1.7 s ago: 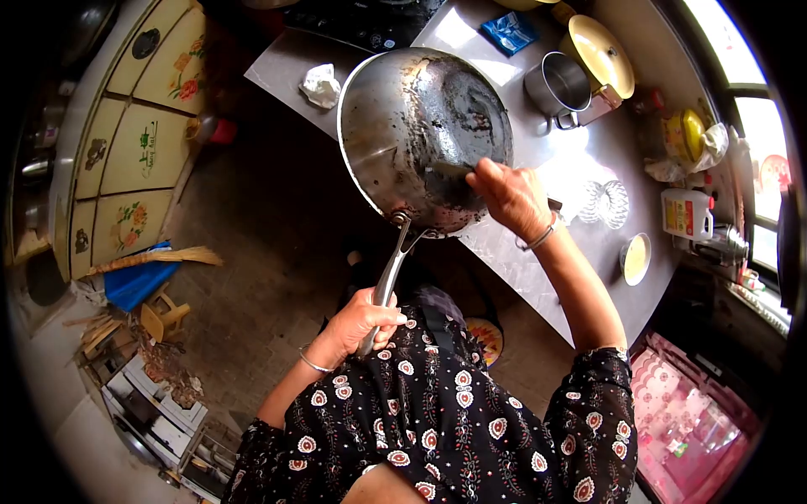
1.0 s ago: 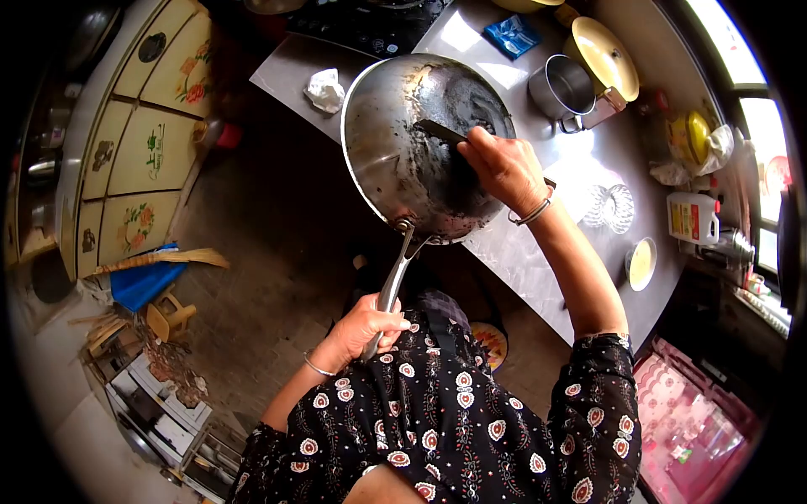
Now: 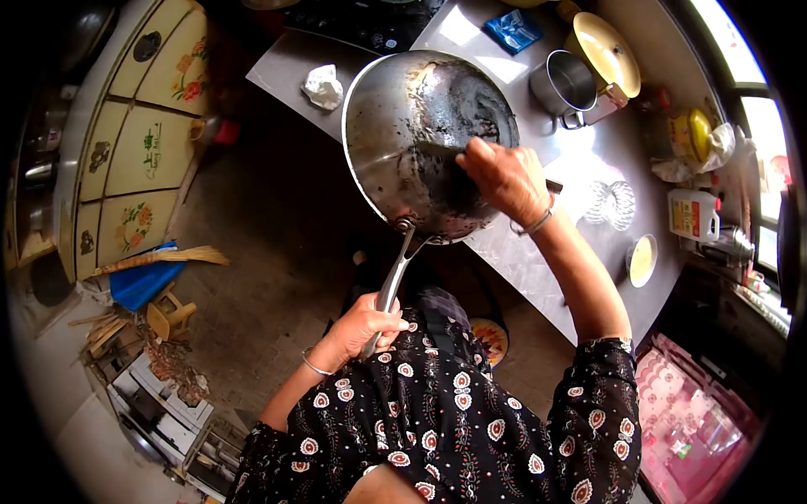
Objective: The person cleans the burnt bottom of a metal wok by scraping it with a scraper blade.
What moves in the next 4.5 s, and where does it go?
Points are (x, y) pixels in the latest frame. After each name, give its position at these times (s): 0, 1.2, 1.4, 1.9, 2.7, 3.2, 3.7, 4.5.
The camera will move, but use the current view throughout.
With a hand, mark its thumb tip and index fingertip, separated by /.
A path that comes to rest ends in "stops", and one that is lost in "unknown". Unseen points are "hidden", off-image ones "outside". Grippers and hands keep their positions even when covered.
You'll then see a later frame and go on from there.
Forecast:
scraper blade with wooden handle: (449, 152) (457, 157) (459, 161) (459, 162) (443, 158) (448, 182) (446, 189) (516, 157)
right hand: (460, 161)/(482, 159) (465, 162)/(486, 160) (471, 166)/(491, 166) (468, 178)/(489, 180) (455, 169)/(476, 168) (458, 190)/(479, 189) (456, 199)/(476, 197) (517, 171)/(521, 183)

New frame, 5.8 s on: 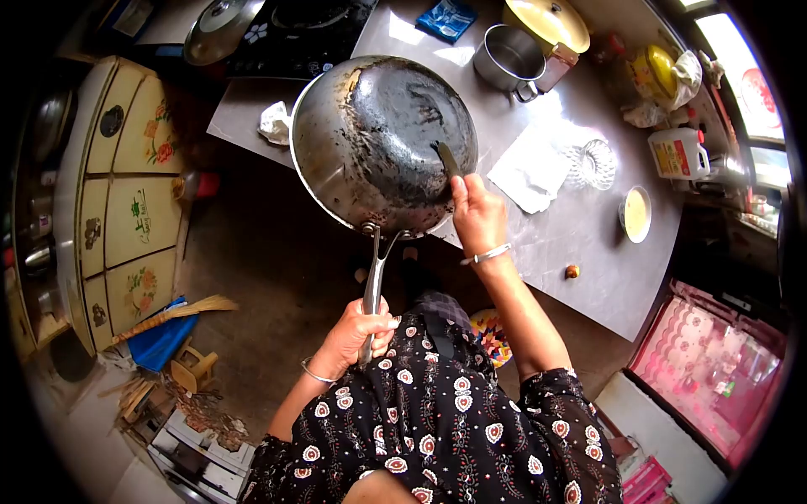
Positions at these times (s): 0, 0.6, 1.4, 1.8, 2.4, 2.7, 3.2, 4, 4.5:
scraper blade with wooden handle: (450, 165) (448, 170) (444, 169) (414, 169) (416, 166) (425, 165) (410, 171) (431, 176) (433, 190)
right hand: (446, 182)/(458, 196) (441, 187)/(452, 203) (443, 185)/(453, 200) (424, 184)/(438, 199) (426, 182)/(438, 198) (433, 180)/(444, 196) (420, 189)/(435, 202) (435, 194)/(446, 211) (430, 207)/(442, 222)

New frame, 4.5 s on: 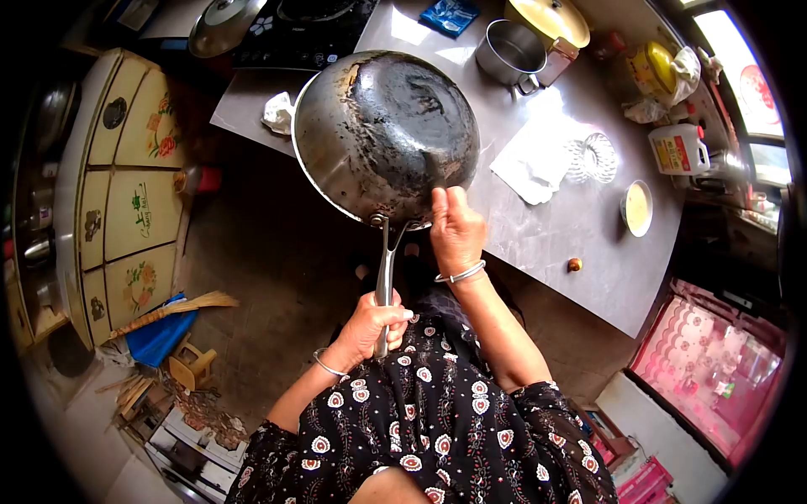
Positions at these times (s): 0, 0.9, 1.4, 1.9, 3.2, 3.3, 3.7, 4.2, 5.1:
metal wok with burnt bottom: (385, 140) (381, 140) (382, 149) (400, 140) (420, 125) (420, 125) (416, 128) (424, 137) (428, 143)
scraper blade with wooden handle: (438, 175) (421, 184) (458, 184) (459, 174) (490, 187) (482, 223) (432, 258) (451, 260) (510, 233)
left hand: (409, 314)/(394, 310) (394, 314)/(379, 310) (373, 309)/(363, 302) (411, 281)/(400, 279) (385, 235)/(388, 245) (352, 178)/(361, 189) (371, 38)/(381, 46) (405, 48)/(400, 62) (352, 83)/(361, 84)
right hand: (434, 192)/(446, 207) (428, 201)/(443, 216) (460, 202)/(467, 214) (463, 195)/(467, 192) (481, 199)/(495, 198) (471, 234)/(488, 235) (422, 271)/(441, 266) (442, 275)/(461, 275) (516, 251)/(529, 241)

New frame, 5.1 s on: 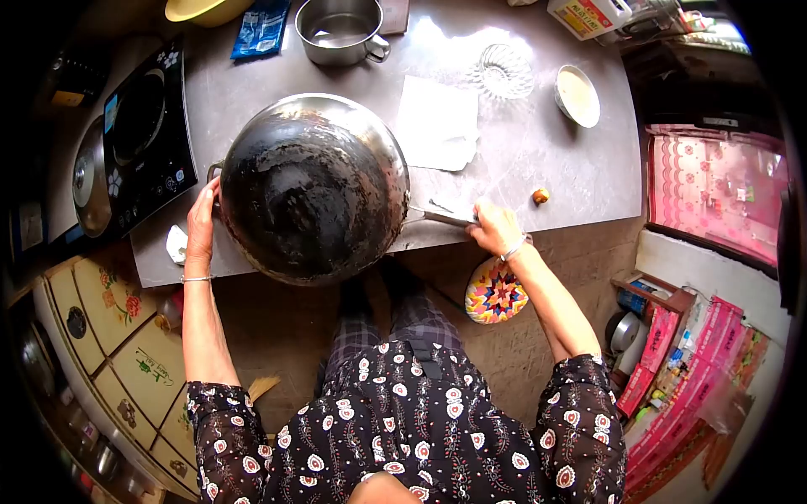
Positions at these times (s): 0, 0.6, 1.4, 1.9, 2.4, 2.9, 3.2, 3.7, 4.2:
metal wok with burnt bottom: (314, 189) (309, 173) (306, 189) (306, 189) (306, 189) (329, 188) (336, 182) stops
scraper blade with wooden handle: (454, 214) (451, 144) (420, 129) (396, 120) (363, 119) (326, 119) (327, 117) (327, 125) hidden
left hand: (208, 190)/(219, 177) (222, 221)/(217, 196) (231, 269)/(220, 257) (220, 319)/(212, 308) (227, 274)/(217, 263) (239, 189)/(236, 192) (239, 179)/(237, 184) (239, 180)/(237, 189) (239, 187)/(239, 196)
right hand: (470, 228)/(478, 212) (463, 160)/(472, 143) (429, 147)/(439, 145) (396, 133)/(406, 136) (330, 151)/(334, 146) (337, 128)/(356, 126) (334, 125)/(359, 124) (337, 137)/(363, 134) (326, 146)/(354, 146)

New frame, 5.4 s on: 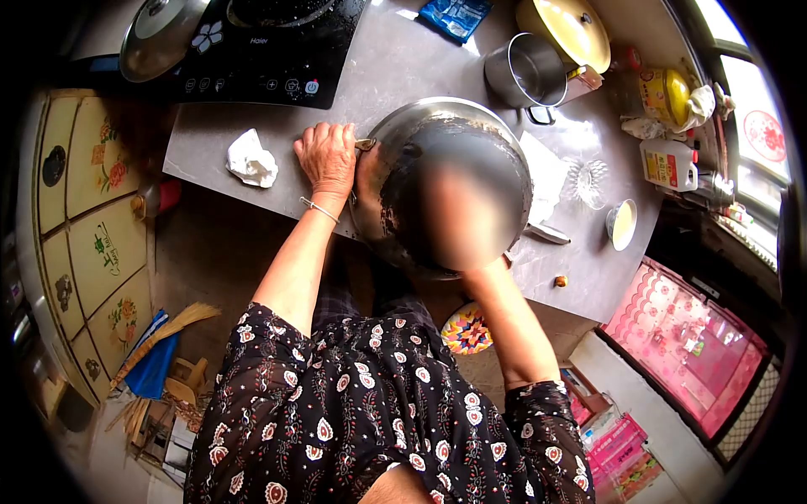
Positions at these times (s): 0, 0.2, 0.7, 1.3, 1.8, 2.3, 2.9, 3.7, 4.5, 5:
metal wok with burnt bottom: (439, 186) (440, 189) (437, 192) (449, 200) (449, 195) (450, 196) (448, 201) stops
scraper blade with wooden handle: hidden (517, 252) (441, 157) (460, 144) (460, 145) (454, 159) (448, 152) (448, 146) (447, 150) (443, 161)
left hand: (350, 128)/(342, 136) (349, 128)/(342, 137) (352, 132)/(347, 131) (372, 153)/(380, 145) (378, 143)/(382, 139) (370, 143)/(377, 137) (373, 143)/(384, 136) (383, 139)/(383, 140) (374, 153)/(384, 145) (384, 152)/(388, 149)
right hand: (436, 179)/(453, 187) (441, 180)/(459, 187) (449, 174)/(469, 187) (466, 158)/(482, 168) (464, 160)/(482, 172) (460, 176)/(480, 187) (457, 165)/(476, 176) (456, 159)/(475, 170) (456, 161)/(474, 173) (452, 174)/(473, 183)

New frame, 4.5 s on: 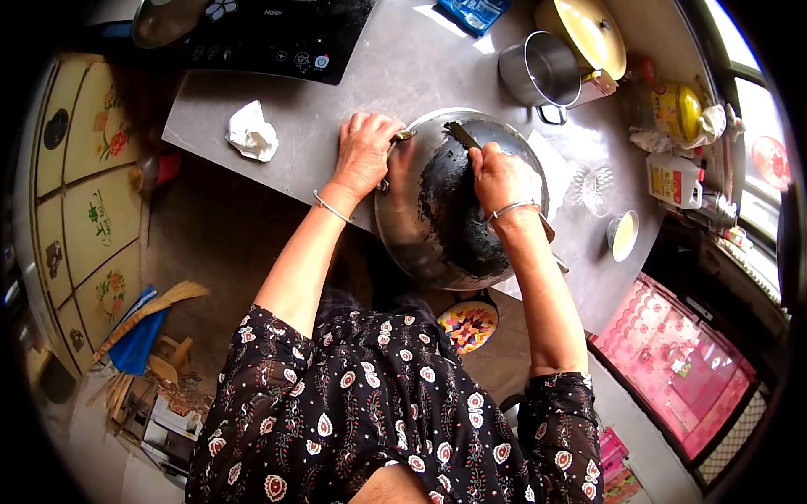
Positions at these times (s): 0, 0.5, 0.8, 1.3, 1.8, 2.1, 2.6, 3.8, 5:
metal wok with burnt bottom: (460, 198) (460, 199) (459, 202) (465, 197) (469, 189) (463, 177) (449, 168) (442, 206) (441, 222)
scraper blade with wooden handle: (464, 139) (460, 149) (450, 163) (455, 164) (461, 144) (449, 127) (428, 108) (420, 188) (426, 190)
left hand: (389, 136)/(400, 129) (399, 136)/(403, 134) (397, 133)/(397, 131) (399, 125)/(399, 120) (393, 112)/(395, 108) (374, 102)/(374, 98) (347, 121)/(344, 116) (340, 156)/(334, 175) (351, 162)/(344, 180)
right hand: (473, 150)/(490, 164) (469, 162)/(488, 174) (461, 179)/(479, 191) (468, 178)/(486, 191) (472, 156)/(488, 170) (459, 139)/(473, 151) (449, 132)/(451, 131) (437, 197)/(459, 201) (438, 206)/(459, 208)

